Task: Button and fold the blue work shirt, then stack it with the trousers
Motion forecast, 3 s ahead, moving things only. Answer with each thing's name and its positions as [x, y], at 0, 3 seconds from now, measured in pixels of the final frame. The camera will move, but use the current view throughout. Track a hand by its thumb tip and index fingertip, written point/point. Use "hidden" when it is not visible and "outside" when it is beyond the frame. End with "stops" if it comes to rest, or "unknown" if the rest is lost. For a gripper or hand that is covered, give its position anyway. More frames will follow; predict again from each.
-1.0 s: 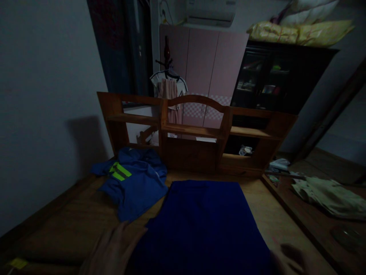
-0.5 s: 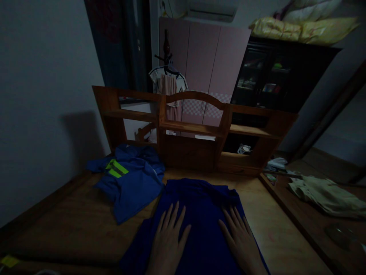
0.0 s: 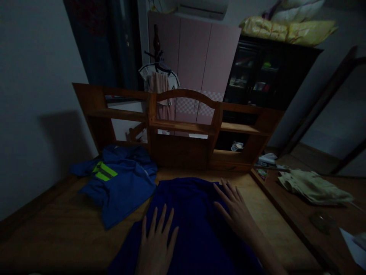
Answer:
dark blue folded trousers: [193, 228] [261, 226]
left hand: [175, 230]/[175, 210] [267, 172]/[272, 172]

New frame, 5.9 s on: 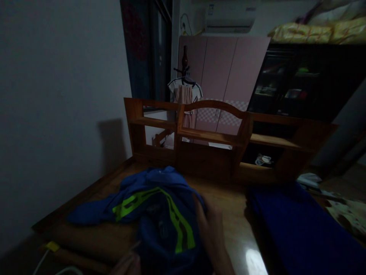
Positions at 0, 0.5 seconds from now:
blue work shirt with neon stripes: [157, 214] [180, 224]
right hand: [196, 200]/[191, 196] [260, 222]/[263, 217]

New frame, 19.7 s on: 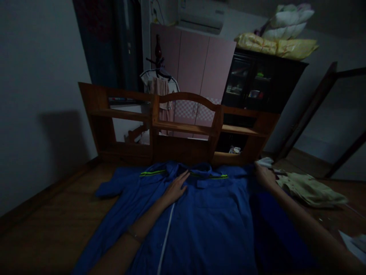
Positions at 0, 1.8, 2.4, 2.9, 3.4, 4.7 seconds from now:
blue work shirt with neon stripes: [183, 223] [179, 228] [179, 230] [178, 232] [177, 233] [182, 215]
right hand: [253, 167]/[254, 163] [161, 184]/[167, 171] unknown

